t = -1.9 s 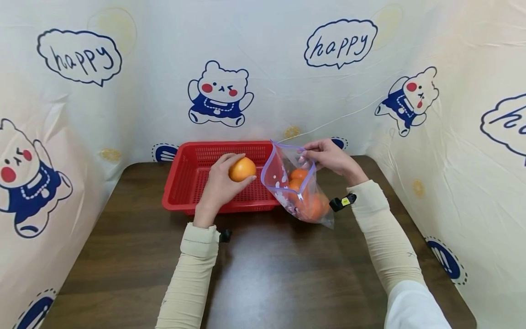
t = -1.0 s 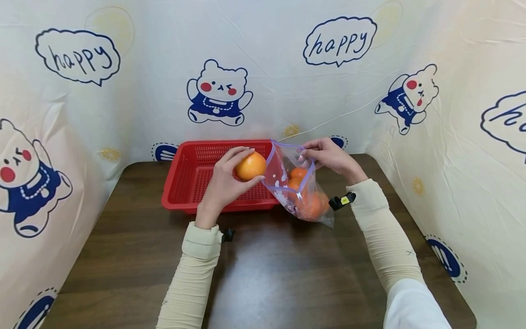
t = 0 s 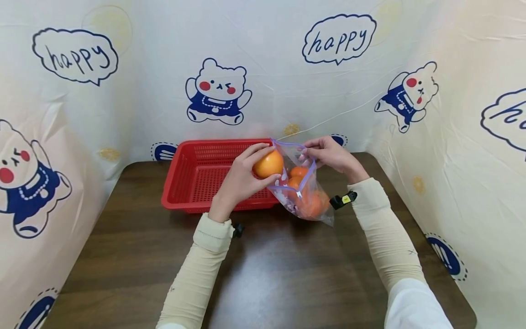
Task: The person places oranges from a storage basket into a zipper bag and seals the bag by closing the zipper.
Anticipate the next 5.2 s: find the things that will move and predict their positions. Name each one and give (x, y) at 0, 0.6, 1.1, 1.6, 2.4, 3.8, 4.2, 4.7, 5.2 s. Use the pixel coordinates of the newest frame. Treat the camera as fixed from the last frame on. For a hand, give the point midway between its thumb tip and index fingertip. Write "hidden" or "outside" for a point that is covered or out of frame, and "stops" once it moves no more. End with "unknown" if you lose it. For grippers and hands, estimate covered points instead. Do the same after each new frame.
orange: (269, 164) (276, 160) (282, 161) (286, 164) (289, 165) (298, 175) stops
left hand: (269, 163) (276, 161) (284, 163) (286, 167) (290, 167) (288, 172) (290, 188) (296, 202) (291, 207)

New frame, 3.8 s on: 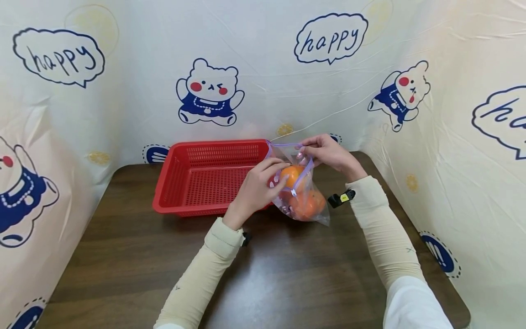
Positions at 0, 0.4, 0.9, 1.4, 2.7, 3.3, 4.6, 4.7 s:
orange: (291, 176) (291, 177) (291, 177) (291, 179) (304, 177) (322, 180) (325, 171) (329, 173)
clear zipper bag with purple seal: (297, 185) (297, 185) (297, 185) (295, 185) (301, 186) (313, 181) (317, 173) (317, 173)
left hand: (281, 173) (283, 189) (289, 203) (285, 209) (276, 188) (271, 159) (272, 146) (273, 148)
right hand: (291, 148) (291, 149) (291, 150) (283, 145) (298, 141) (341, 137) (359, 142) (358, 141)

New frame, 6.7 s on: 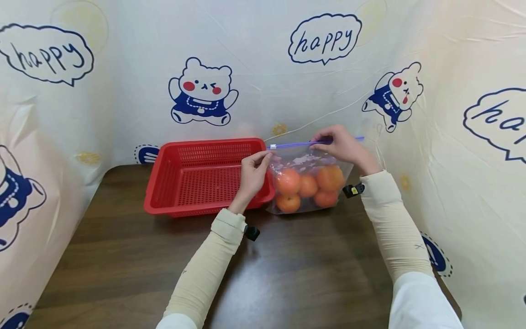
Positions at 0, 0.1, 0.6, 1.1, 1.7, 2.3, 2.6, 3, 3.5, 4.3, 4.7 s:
right hand: (304, 148) (306, 148) (306, 145) (307, 144) (306, 144) (283, 148) (272, 149) (267, 153) (271, 155) (272, 156) (276, 156)

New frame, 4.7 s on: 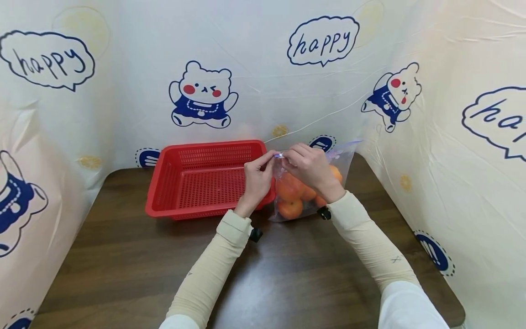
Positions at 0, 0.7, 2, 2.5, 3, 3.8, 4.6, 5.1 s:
left hand: (270, 155) (270, 156) (275, 156) (275, 155) (283, 156) (282, 158) (287, 152) (286, 154)
right hand: (276, 157) (285, 156) (286, 157) (292, 156) (290, 157) (298, 156) stops

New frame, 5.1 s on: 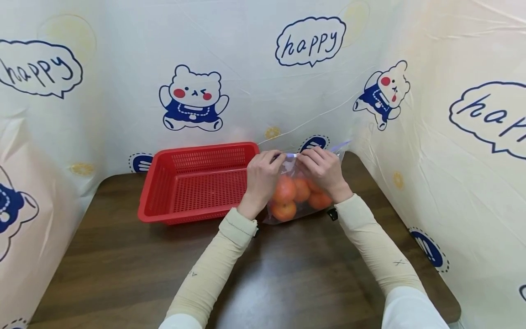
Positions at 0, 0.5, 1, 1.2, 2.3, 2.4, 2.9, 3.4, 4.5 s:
right hand: (289, 157) (291, 156) (292, 158) (292, 158) (306, 153) (307, 153) (308, 153) (309, 151) (316, 154)

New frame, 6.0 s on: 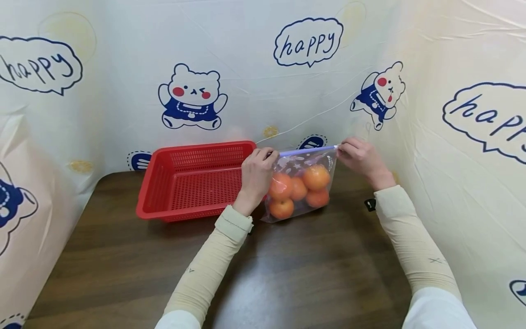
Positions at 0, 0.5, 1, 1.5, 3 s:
left hand: (268, 153) (270, 154) (256, 152) stops

